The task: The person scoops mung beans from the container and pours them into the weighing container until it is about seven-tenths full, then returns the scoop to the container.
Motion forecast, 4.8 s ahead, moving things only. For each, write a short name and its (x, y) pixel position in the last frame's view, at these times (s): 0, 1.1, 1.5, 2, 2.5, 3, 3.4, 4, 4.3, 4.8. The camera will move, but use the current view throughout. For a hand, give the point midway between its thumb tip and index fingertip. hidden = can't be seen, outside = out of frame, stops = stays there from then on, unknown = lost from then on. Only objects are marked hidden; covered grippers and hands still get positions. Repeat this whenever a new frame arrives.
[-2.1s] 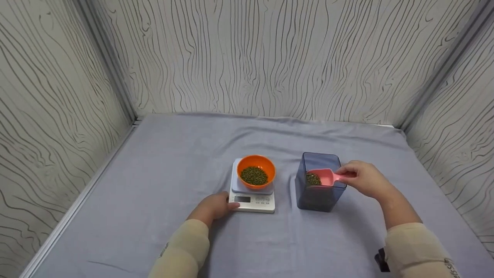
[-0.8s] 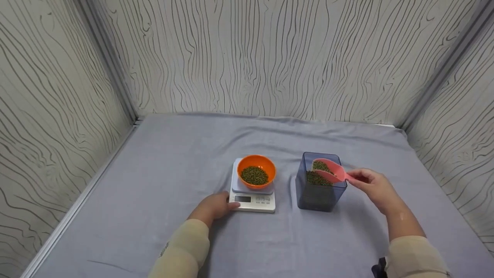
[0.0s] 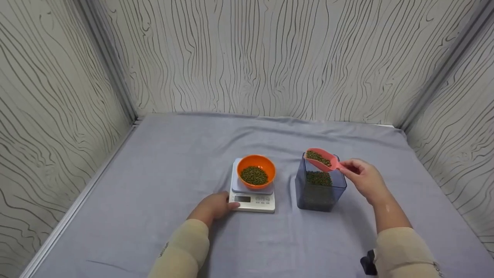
pink plastic scoop: (326, 161) (280, 164) (273, 164) (275, 162) (305, 153) (326, 166) (322, 175) (324, 183) (322, 185) (317, 185)
right hand: (343, 173) (298, 170) (291, 168) (295, 167) (325, 162) (344, 171) (338, 177) (336, 188) (337, 185) (331, 187)

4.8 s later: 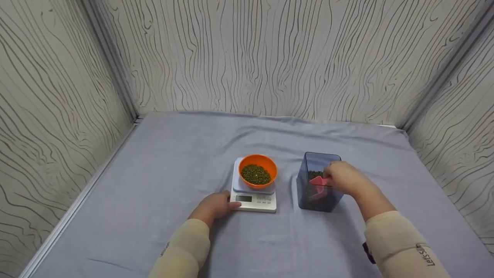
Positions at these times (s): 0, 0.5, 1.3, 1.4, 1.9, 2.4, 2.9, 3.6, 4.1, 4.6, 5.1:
pink plastic scoop: (319, 185) (318, 186) (321, 179) (323, 179) (327, 178) (330, 176) (334, 174) (336, 169) (334, 169) (329, 162) (299, 159)
right hand: (333, 187) (331, 190) (335, 185) (337, 185) (343, 185) (347, 185) (352, 183) (353, 184) (353, 183) (348, 173) (319, 169)

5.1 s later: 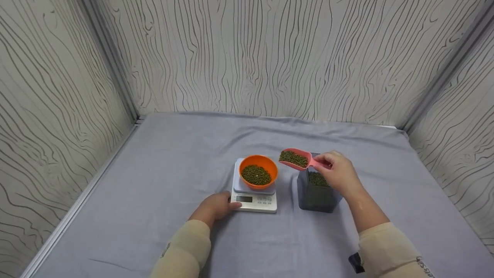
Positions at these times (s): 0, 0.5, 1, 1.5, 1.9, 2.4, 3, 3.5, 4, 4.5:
pink plastic scoop: (299, 160) (288, 165) (284, 164) (279, 162) (277, 164) (288, 158) (330, 157) (329, 180) hidden hidden
right hand: (320, 170) (306, 174) (301, 173) (297, 169) (298, 169) (308, 166) (351, 164) (340, 177) (329, 176) (331, 179)

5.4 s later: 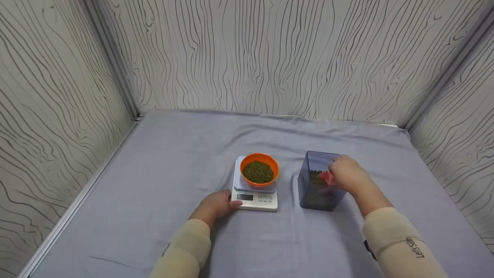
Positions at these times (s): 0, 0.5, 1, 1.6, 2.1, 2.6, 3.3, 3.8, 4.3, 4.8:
pink plastic scoop: (326, 178) (321, 179) (323, 176) (319, 175) (324, 176) (330, 175) (333, 174) (334, 172) stops
right hand: (340, 183) (335, 183) (335, 180) (334, 179) (339, 182) (346, 182) (352, 182) stops

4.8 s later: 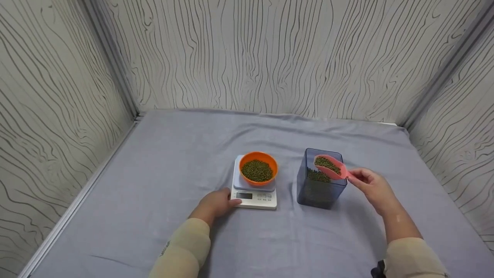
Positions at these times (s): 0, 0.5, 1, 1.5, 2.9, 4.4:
pink plastic scoop: (333, 168) (328, 158) (303, 156) (293, 159) (275, 160) (323, 151)
right hand: (351, 181) (348, 170) (321, 166) (312, 166) (293, 165) (343, 157)

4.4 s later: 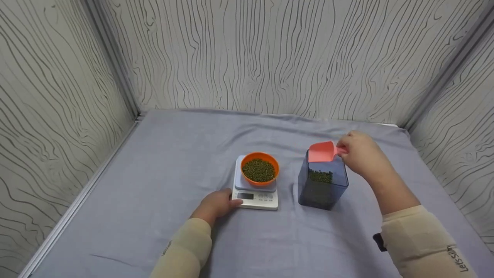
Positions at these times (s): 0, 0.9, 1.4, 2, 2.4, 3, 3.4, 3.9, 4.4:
pink plastic scoop: (325, 152) (320, 184) (317, 183) (319, 177) (324, 174) (330, 172) (333, 171) (334, 169) (319, 159)
right hand: (344, 158) (335, 185) (328, 186) (332, 181) (339, 181) (347, 179) (352, 179) (354, 179) (337, 168)

